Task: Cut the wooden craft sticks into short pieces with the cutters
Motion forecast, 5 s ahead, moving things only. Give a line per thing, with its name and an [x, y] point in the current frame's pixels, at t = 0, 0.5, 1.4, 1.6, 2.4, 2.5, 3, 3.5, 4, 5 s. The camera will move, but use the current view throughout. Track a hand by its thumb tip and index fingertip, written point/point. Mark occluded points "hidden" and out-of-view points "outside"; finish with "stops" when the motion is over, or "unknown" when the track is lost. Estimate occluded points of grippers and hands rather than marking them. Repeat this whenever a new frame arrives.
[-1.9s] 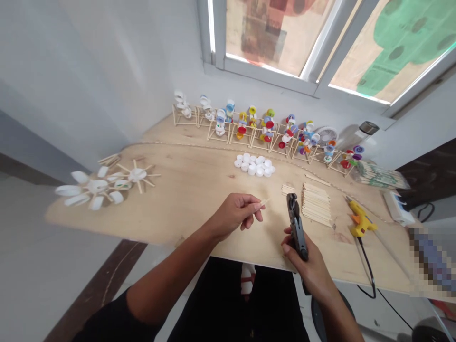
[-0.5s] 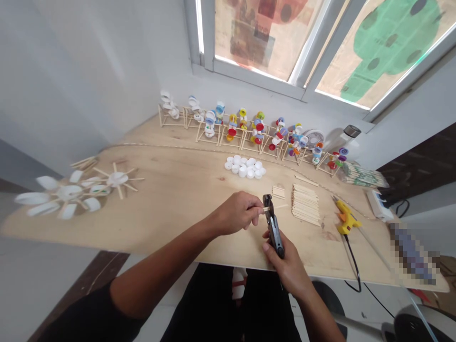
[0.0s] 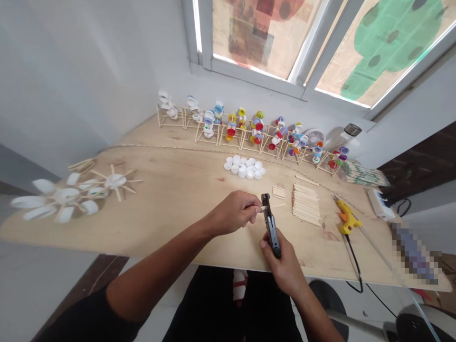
left hand: [260, 211]/[262, 219] [258, 208]/[256, 219] [253, 199]/[251, 203] [253, 197]/[248, 202] [258, 209]/[261, 206] [258, 210]/[261, 207] [258, 217]/[264, 213] [258, 222]/[264, 220] [258, 218]/[262, 221] [254, 211]/[260, 208]

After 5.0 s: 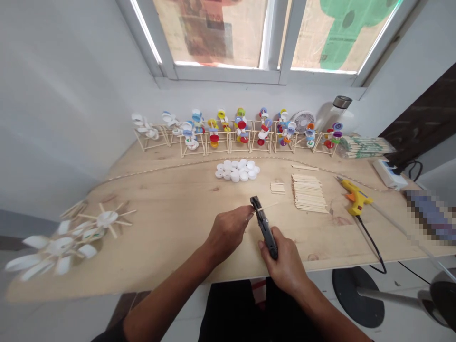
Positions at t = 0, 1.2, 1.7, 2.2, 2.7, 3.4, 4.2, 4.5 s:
left hand: [250, 218]/[255, 212] [251, 219]/[257, 218] [251, 224]/[257, 219] [255, 223]/[257, 227] [254, 224]/[258, 222] [254, 219]/[258, 227] [252, 216]/[253, 227] [250, 219]/[251, 217]

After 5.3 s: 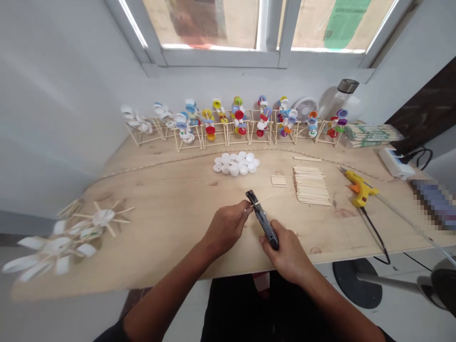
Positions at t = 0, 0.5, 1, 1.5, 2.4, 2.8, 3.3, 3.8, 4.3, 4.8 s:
black metal cutters: [263, 219] [261, 216] [296, 219] [318, 224] [317, 226] [319, 228] [325, 232] [343, 235] stops
thin wooden craft stick: [256, 203] [273, 207] [279, 212] [281, 204] [283, 193] [284, 187] [284, 187] hidden hidden hidden
left hand: [250, 210]/[251, 216] [248, 206]/[249, 210] [274, 213]/[276, 214] [281, 203]/[280, 205] [277, 196]/[277, 198] [276, 188]/[278, 191] [275, 186]/[276, 188] [291, 201]/[292, 205] [310, 204]/[309, 206] [309, 204]/[311, 206]
right hand: [263, 238]/[268, 240] [262, 233]/[266, 235] [285, 238]/[285, 235] [305, 238]/[302, 237] [305, 240]/[300, 239] [306, 242]/[303, 241] [312, 246]/[308, 244] [327, 243]/[322, 241] [333, 246]/[328, 243] [331, 248]/[324, 243]

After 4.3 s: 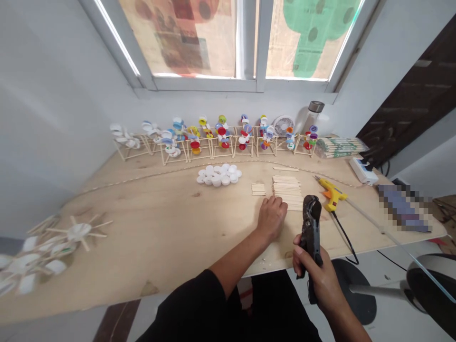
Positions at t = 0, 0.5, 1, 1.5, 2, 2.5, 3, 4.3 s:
black metal cutters: [310, 237] [307, 236] [282, 216] [276, 214] [278, 215] [276, 216] [278, 215] [262, 241]
thin wooden craft stick: [291, 209] [287, 212] [253, 233] [237, 241] [240, 241] [238, 246] [241, 246] [189, 236]
left hand: [285, 210]/[284, 213] [283, 210]/[285, 212] [257, 236]/[254, 240] [248, 234]/[252, 241] [248, 245]/[255, 243] [249, 242]/[252, 246] [251, 243]/[254, 246] [223, 223]/[223, 227]
right hand: [296, 246]/[295, 244] [293, 247]/[292, 245] [266, 227]/[267, 220] [256, 227]/[259, 228] [257, 229]/[261, 231] [256, 232]/[259, 235] [258, 232]/[260, 232] [250, 266]/[250, 253]

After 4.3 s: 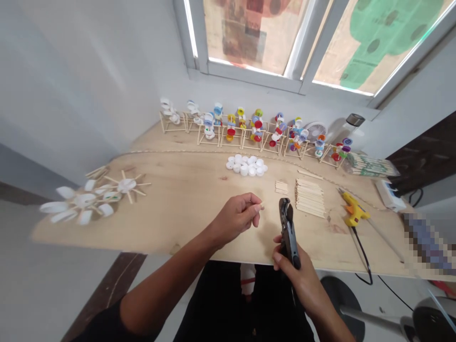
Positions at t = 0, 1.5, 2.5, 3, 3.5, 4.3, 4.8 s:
black metal cutters: [289, 235] [277, 239] [278, 231] [278, 227] [277, 227] [278, 235] [276, 241]
thin wooden craft stick: [258, 208] [286, 221] [280, 210] [277, 210] [276, 210] [280, 215] [280, 223]
short wooden stick piece: hidden hidden hidden [255, 198] [262, 207] [270, 217] [265, 221]
left hand: [265, 207]/[262, 212] [270, 223]/[265, 233] [269, 213]/[269, 219] [260, 201]/[257, 203] [272, 214]/[267, 214] [271, 219]/[273, 220] [270, 224]/[268, 231]
right hand: [276, 254]/[274, 243] [271, 253]/[273, 249] [269, 243]/[272, 249] [268, 241]/[270, 247] [267, 243]/[269, 248] [269, 251]/[271, 248] [272, 257]/[273, 250]

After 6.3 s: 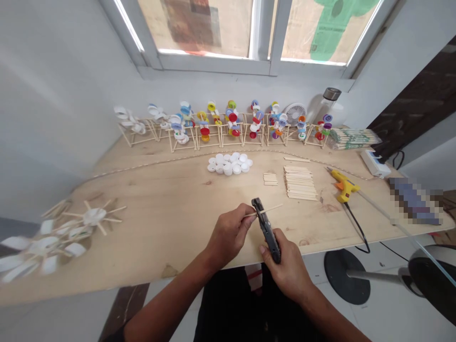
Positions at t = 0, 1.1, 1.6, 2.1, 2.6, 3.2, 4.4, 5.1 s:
black metal cutters: [267, 231] [271, 238] [272, 239] [270, 232] [268, 226] [271, 232] [268, 237] [271, 250]
thin wooden craft stick: [264, 211] [271, 220] [273, 222] [267, 213] [266, 207] [266, 213] [265, 216] [250, 228]
left hand: [253, 218]/[255, 221] [260, 225]/[253, 234] [263, 228]/[255, 236] [257, 223]/[259, 222] [255, 217]/[257, 214] [253, 224]/[258, 216] [252, 228]/[256, 220] [249, 233]/[255, 228]
right hand: [263, 247]/[267, 248] [269, 254]/[271, 247] [271, 255]/[272, 247] [267, 250]/[272, 255] [265, 244]/[269, 248] [266, 256]/[267, 254] [268, 262]/[266, 249] [262, 273]/[259, 268]

